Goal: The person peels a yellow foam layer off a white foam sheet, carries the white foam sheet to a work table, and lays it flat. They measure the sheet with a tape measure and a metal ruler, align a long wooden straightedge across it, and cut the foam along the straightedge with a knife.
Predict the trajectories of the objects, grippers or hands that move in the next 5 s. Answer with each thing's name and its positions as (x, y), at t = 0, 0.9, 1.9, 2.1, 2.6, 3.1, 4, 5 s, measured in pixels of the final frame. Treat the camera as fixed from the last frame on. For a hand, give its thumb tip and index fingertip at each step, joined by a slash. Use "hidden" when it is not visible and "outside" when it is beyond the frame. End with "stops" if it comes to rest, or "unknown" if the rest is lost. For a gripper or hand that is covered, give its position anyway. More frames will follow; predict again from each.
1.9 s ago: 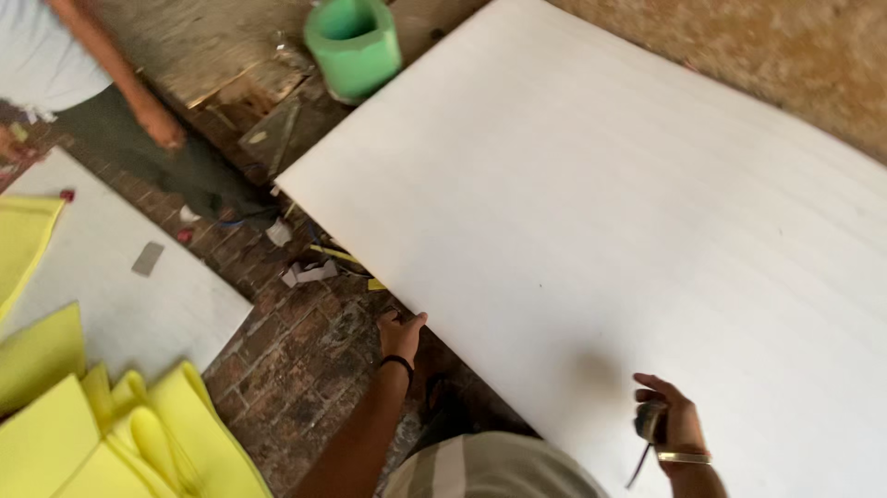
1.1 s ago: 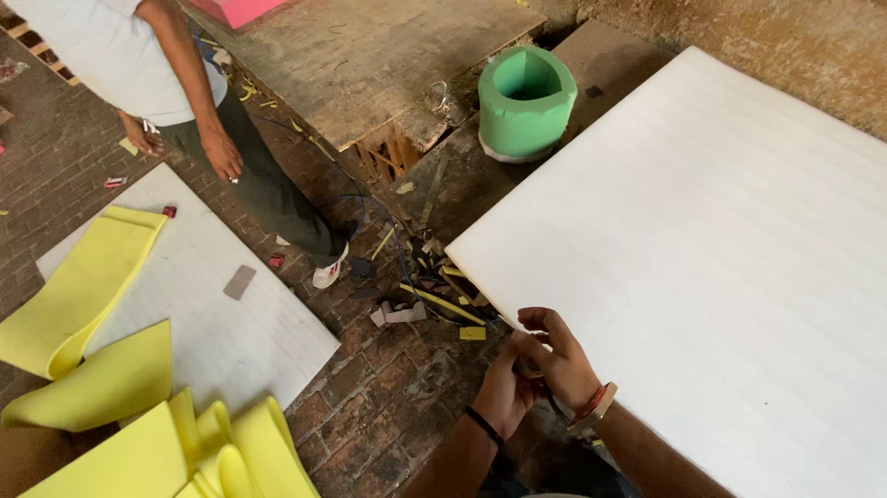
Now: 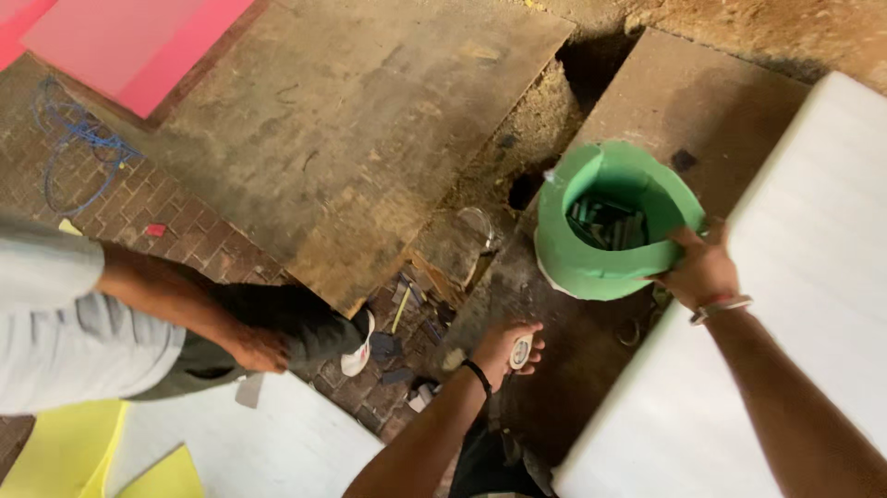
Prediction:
large white foam sheet: (783, 332) (783, 332) (783, 332) (783, 332) outside outside outside outside
tape measure: (520, 351) (508, 322) (542, 253) hidden hidden hidden hidden hidden
green foam container: (614, 221) (543, 13) stops
large metal scissors: (632, 329) (672, 243) (751, 169) stops
left hand: (535, 325)/(534, 330) (531, 305)/(536, 311) (559, 257)/(559, 255) (623, 279)/(620, 286) (675, 404)/(640, 400) (553, 319)/(523, 325) (581, 191)/(572, 175) (698, 255)/(686, 227)
right hand: (638, 279)/(665, 230) (629, 277)/(675, 246) (616, 267)/(629, 260) (760, 354)/(768, 351) outside outside (696, 374)/(675, 396) (718, 364)/(697, 385)

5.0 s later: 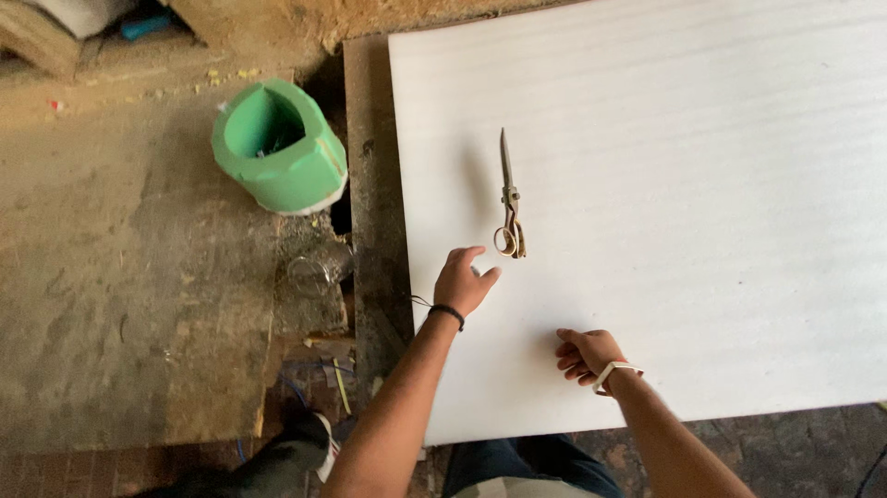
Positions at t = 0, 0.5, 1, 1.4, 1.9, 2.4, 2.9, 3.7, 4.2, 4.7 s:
tape measure: hidden hidden (411, 432) (411, 423) (512, 423) (631, 423) (775, 424) outside outside outside
metal ruler: (459, 412) (459, 412) (459, 412) (459, 412) (388, 309) (533, 306) (537, 295) stops
left hand: (499, 270)/(481, 252) (394, 407)/(403, 422) (389, 401)/(406, 404) (402, 393)/(414, 395) (402, 405)/(389, 415) (551, 376)/(536, 338) (803, 450)/(789, 428) outside outside outside
right hand: (562, 330)/(562, 354) (531, 321)/(530, 338) (545, 335)/(543, 348) (556, 344)/(552, 358) (580, 397)/(573, 402) (765, 496)/(750, 494) outside outside outside outside

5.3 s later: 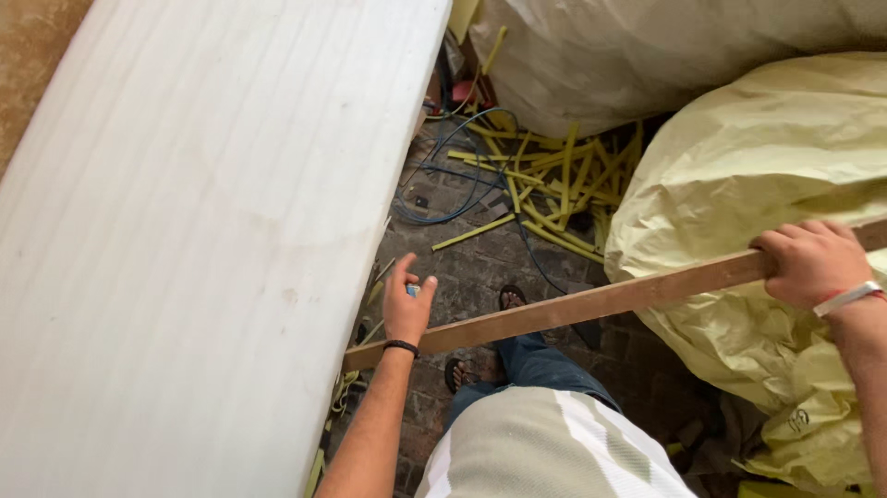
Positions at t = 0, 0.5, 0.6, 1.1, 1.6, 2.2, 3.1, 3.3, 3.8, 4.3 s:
tape measure: (412, 289) hidden hidden hidden (443, 396) outside outside outside outside outside
long wooden straightedge: (610, 300) (579, 306) (557, 322) (519, 221) (602, 87) (490, 241) hidden hidden hidden hidden
left hand: (431, 279)/(415, 263) (417, 421)/(406, 405) (407, 455)/(399, 437) (426, 403)/(418, 402) (458, 380)/(448, 379) (338, 497)/(353, 488) outside outside outside outside
right hand: (776, 271)/(762, 246) (613, 300)/(599, 284) (583, 316)/(569, 302) (506, 280)/(491, 276) (601, 84)/(596, 86) (378, 232)/(371, 231) outside outside outside outside

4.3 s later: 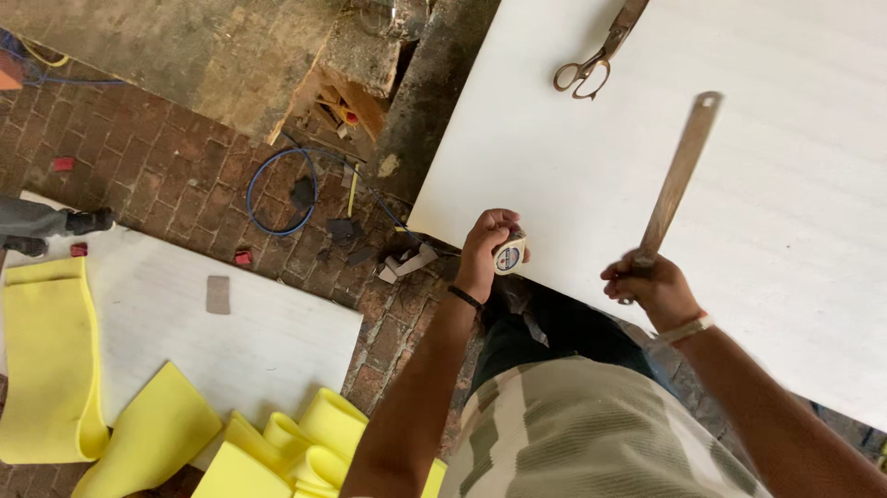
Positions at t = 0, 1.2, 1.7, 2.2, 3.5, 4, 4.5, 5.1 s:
tape measure: (509, 255) (453, 264) (454, 256) (458, 252) (462, 248) (461, 246) (457, 254) (463, 245)
metal ruler: (672, 191) (543, 34) (505, 53) (488, 71) (579, 191) (520, 185) (465, 194) (468, 192)
left hand: (503, 230)/(516, 217) (461, 256)/(462, 260) (460, 247)/(462, 253) (461, 244)/(464, 247) (463, 243)/(466, 244) (464, 240)/(466, 242) (458, 248)/(460, 248) (465, 238)/(467, 238)
right hand: (615, 281)/(618, 267) (525, 120)/(529, 111) (499, 140)/(505, 133) (493, 157)/(501, 149) (609, 222)/(602, 215) (547, 218)/(546, 202) (496, 212)/(486, 192) (496, 211)/(485, 189)

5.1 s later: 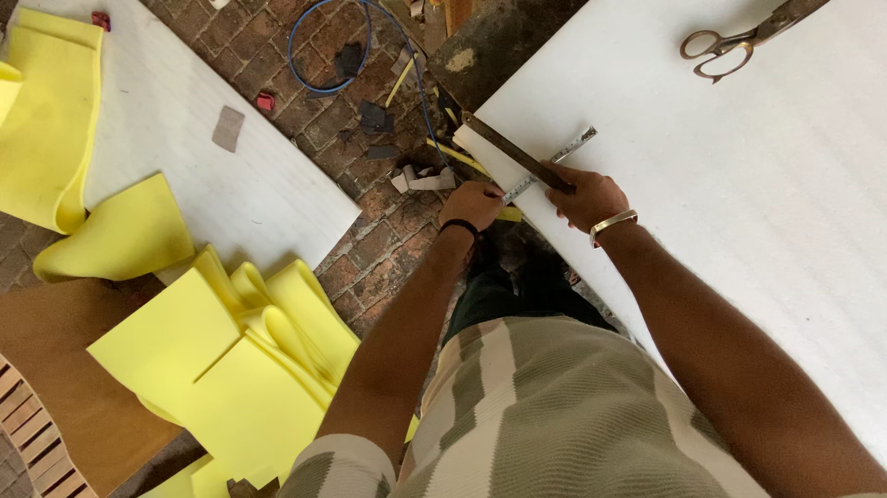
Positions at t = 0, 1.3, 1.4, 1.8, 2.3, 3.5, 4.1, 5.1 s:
tape measure: (495, 206) (499, 205) (498, 204) (499, 206) (500, 206) (692, 442) (679, 425) (703, 428)
metal ruler: (525, 158) (637, 177) (633, 172) (650, 176) (662, 177) outside (872, 476) (881, 420)
left hand: (501, 201)/(502, 201) (505, 198)/(502, 204) (504, 199)/(502, 204) (505, 199)/(503, 205) (507, 200)/(504, 205) (720, 427)/(710, 422) (701, 412)/(690, 406) (717, 421)/(710, 420)
right hand: (547, 192)/(546, 164) (660, 213)/(655, 200) (656, 207)/(653, 193) (680, 207)/(675, 194) (698, 209)/(686, 193) outside outside/(868, 485) outside/(880, 414)

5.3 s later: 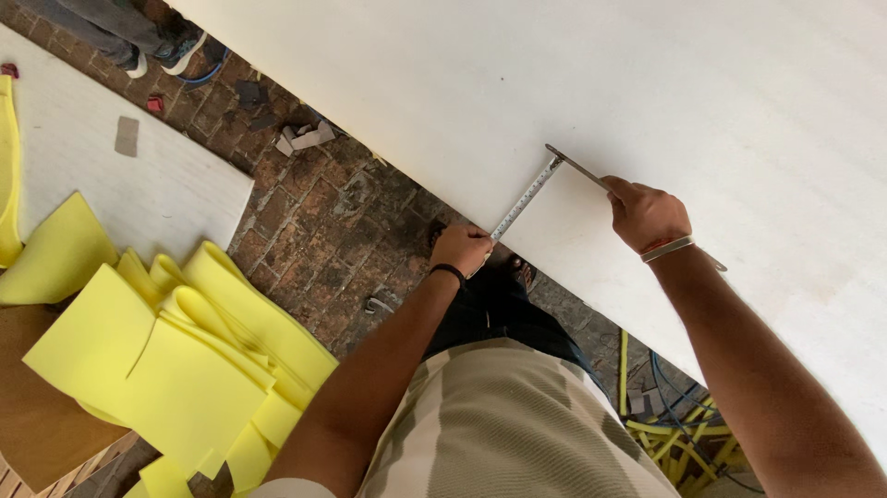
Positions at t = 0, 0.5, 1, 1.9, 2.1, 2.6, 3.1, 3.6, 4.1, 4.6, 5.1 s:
tape measure: (485, 250) (487, 251) (480, 247) (630, 411) (680, 443) outside outside (845, 491) (858, 494) (865, 496) outside
metal ruler: (610, 190) (628, 193) (636, 186) (867, 419) outside outside outside outside outside outside outside
left hand: (489, 242)/(490, 250) (492, 246)/(491, 249) (483, 237)/(484, 243) (649, 385)/(647, 381) (704, 421)/(699, 418) (857, 488)/(848, 484) (860, 490)/(847, 484) (862, 485)/(846, 480) (871, 490)/(859, 486) (876, 496)/(864, 490) (882, 493)/(869, 488)
right hand: (612, 193)/(605, 181) (624, 200)/(622, 188) (638, 192)/(635, 185) (866, 450)/(862, 431) outside outside outside outside outside outside outside

